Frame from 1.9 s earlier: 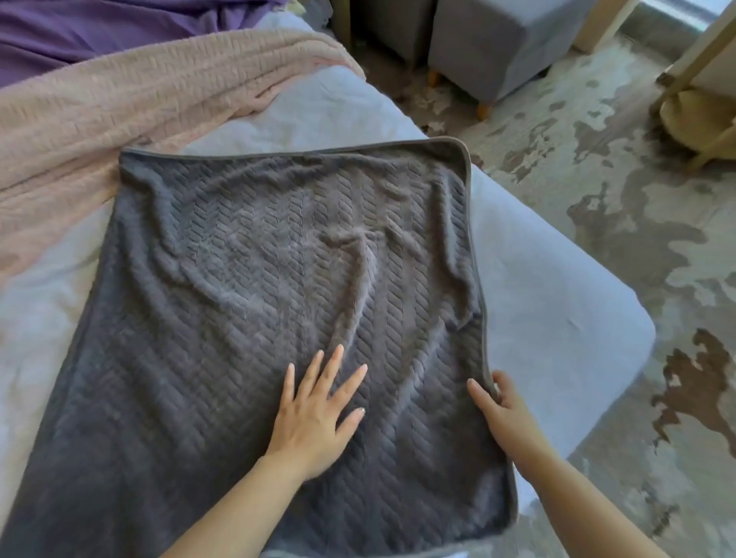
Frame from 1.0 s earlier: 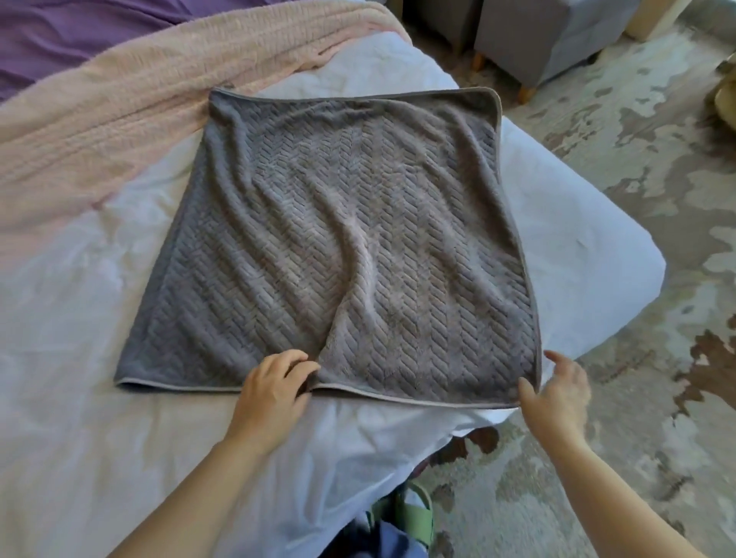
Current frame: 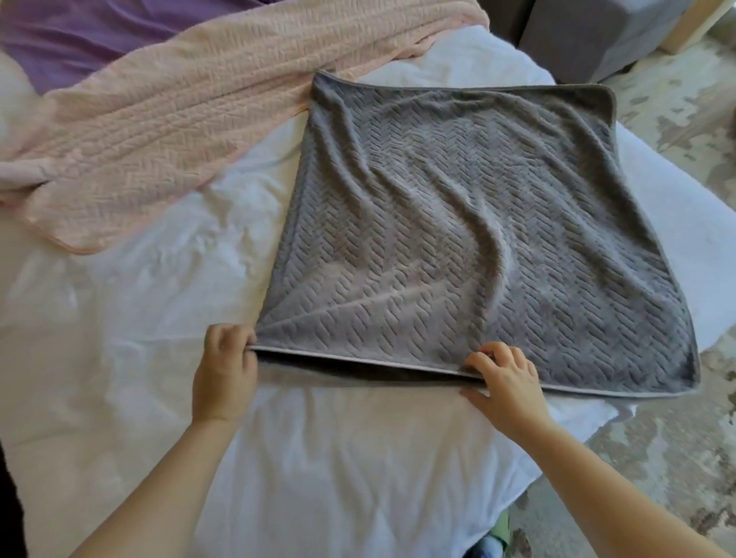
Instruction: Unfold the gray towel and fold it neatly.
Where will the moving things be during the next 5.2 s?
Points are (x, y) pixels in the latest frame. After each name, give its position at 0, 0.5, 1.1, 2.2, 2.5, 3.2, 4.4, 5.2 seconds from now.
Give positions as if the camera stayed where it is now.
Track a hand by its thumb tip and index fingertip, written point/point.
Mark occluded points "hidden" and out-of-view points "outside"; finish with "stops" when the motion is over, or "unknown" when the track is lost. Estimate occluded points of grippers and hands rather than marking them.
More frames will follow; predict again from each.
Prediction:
gray herringbone towel: (466, 230) (454, 235) (453, 236) (524, 222) (534, 174) (503, 135) (481, 137) (486, 141)
left hand: (245, 363)/(251, 348) (228, 392)/(237, 384) (456, 397)/(457, 351) (444, 342)/(453, 327) (449, 204)/(433, 210) (448, 51)/(442, 45) (543, 178)/(530, 159) (395, 181)/(366, 165)
right hand: (467, 393)/(468, 370) (461, 395)/(455, 370) (634, 372)/(670, 374) (729, 364)/(700, 350) outside (648, 85)/(648, 78) (619, 203)/(630, 206) (531, 209)/(534, 169)

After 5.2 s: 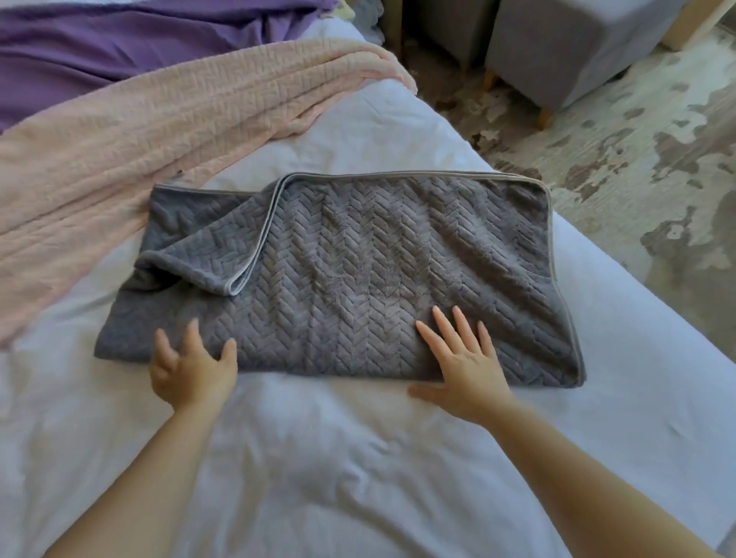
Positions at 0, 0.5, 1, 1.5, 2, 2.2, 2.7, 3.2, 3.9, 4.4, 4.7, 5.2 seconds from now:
gray herringbone towel: (351, 282) (338, 310) (309, 382) (313, 375) (280, 372) (263, 372) (280, 390) (289, 385) (320, 387) (348, 385) (357, 370) (359, 361)
left hand: (230, 342)/(192, 322) (150, 387)/(108, 388) (149, 454)/(111, 399) (86, 318)/(86, 315) (92, 415)/(107, 429) (61, 443)/(77, 457) (180, 457)/(177, 410) (273, 454)/(263, 402) (395, 429)/(385, 378) (358, 286)/(350, 261) (340, 255)/(335, 255) (352, 244)/(345, 248)
right hand: (408, 382)/(418, 318) (413, 388)/(397, 373) (353, 424)/(349, 401) (278, 345)/(279, 310) (245, 344)/(253, 304) (226, 365)/(234, 322) (263, 427)/(275, 378) (518, 413)/(550, 402) (592, 425)/(602, 429) (526, 276)/(542, 263) (531, 237)/(536, 241) (510, 224)/(511, 229)

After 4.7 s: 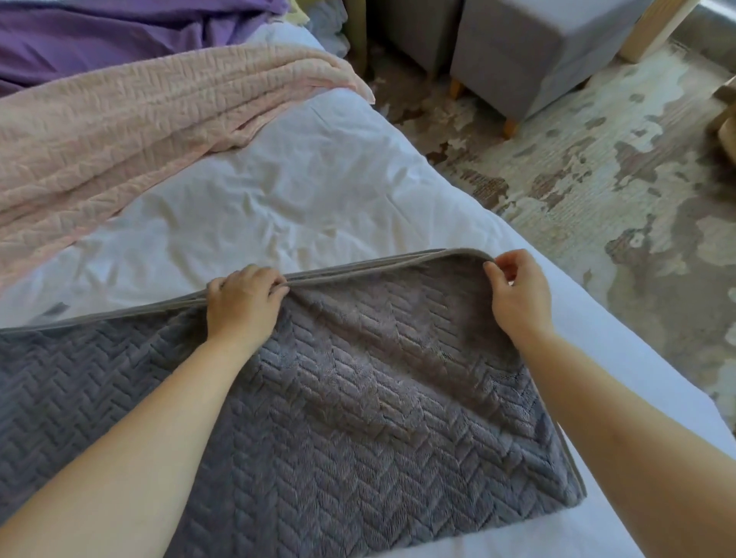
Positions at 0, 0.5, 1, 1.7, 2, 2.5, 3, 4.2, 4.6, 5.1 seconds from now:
gray herringbone towel: (299, 414) (303, 402) (306, 399) (267, 413) (253, 419) (256, 429) (178, 494) (165, 447) (161, 443) (140, 447)
left hand: (282, 281)/(278, 281) (297, 268)/(290, 272) (283, 267)/(287, 262) (378, 362)/(373, 319) (363, 424)/(354, 372) (260, 513)/(239, 462) (195, 452)/(238, 450) (210, 310)/(207, 324) (186, 333)/(169, 327) (194, 414)/(181, 369)
right hand: (489, 259)/(495, 263) (468, 243)/(470, 249) (461, 233)/(463, 235) (467, 350)/(481, 308) (529, 432)/(534, 389) (522, 463)/(561, 433) outside/(283, 530) (273, 405)/(286, 347) (258, 409)/(269, 353) (244, 460)/(254, 402)

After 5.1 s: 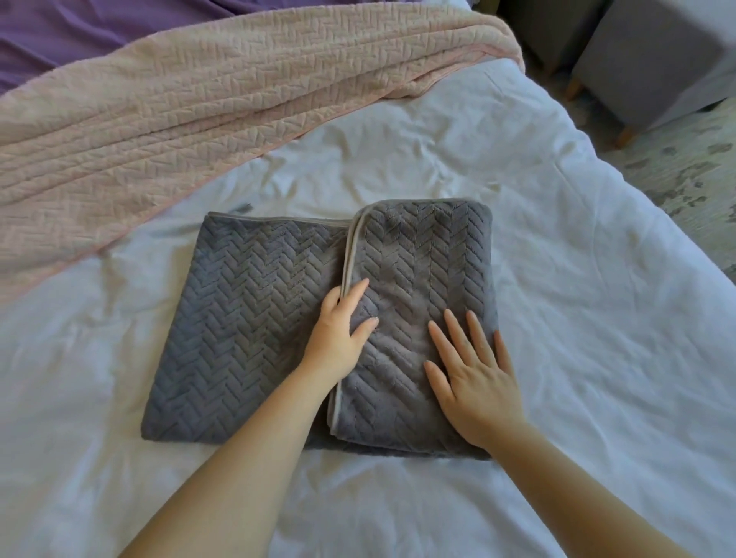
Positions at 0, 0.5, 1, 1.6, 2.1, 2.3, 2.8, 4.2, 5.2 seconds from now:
gray herringbone towel: (333, 328) (326, 349) (304, 361) (366, 359) (441, 347) (444, 348) (447, 330) (453, 321) (579, 475)
left hand: (375, 313)/(367, 274) (260, 385)/(203, 368) (176, 391)/(168, 373) (470, 417)/(464, 397) (412, 392)/(405, 340) (428, 420)/(411, 356) (453, 406)/(426, 344) (443, 340)/(428, 296) (475, 415)/(422, 359)
right hand: (431, 357)/(436, 314) (380, 387)/(389, 331) (363, 401)/(360, 345) (528, 335)/(475, 329) (502, 377)/(509, 327) (489, 348)/(495, 349) (506, 311)/(506, 308) (489, 324)/(501, 288) (648, 459)/(635, 409)

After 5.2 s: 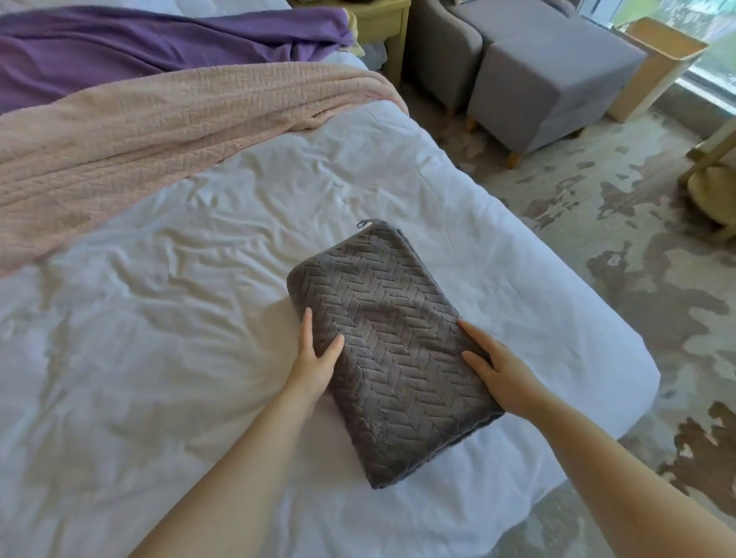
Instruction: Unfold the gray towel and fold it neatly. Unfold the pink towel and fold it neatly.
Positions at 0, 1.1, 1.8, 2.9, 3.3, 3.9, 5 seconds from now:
gray herringbone towel: (391, 345) (587, 293) (601, 289) (596, 281) (555, 297) (480, 255) (480, 255)
pink herringbone towel: (155, 138) (155, 138) (155, 138) (155, 138) (155, 138) (155, 138) (83, 167)
left hand: (345, 336)/(309, 305) (518, 292)/(494, 265) (508, 215)/(509, 217) (492, 271)/(484, 246) (457, 275)/(453, 249) (130, 326)/(103, 303) (131, 262)/(120, 252)
right hand: (463, 351)/(456, 321) (585, 329)/(582, 299) (601, 310)/(610, 322) (560, 324)/(571, 288) (538, 355)/(544, 316) (318, 316)/(316, 298) (171, 191)/(173, 192)

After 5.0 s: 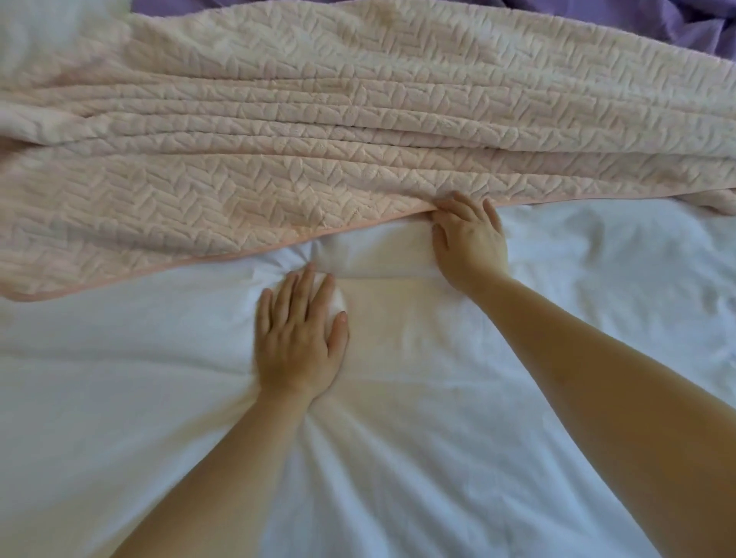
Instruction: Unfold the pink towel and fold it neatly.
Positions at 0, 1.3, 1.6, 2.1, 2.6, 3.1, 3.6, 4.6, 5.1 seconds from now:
pink herringbone towel: (345, 138) (586, 320) (698, 379) outside (643, 246) outside outside outside outside

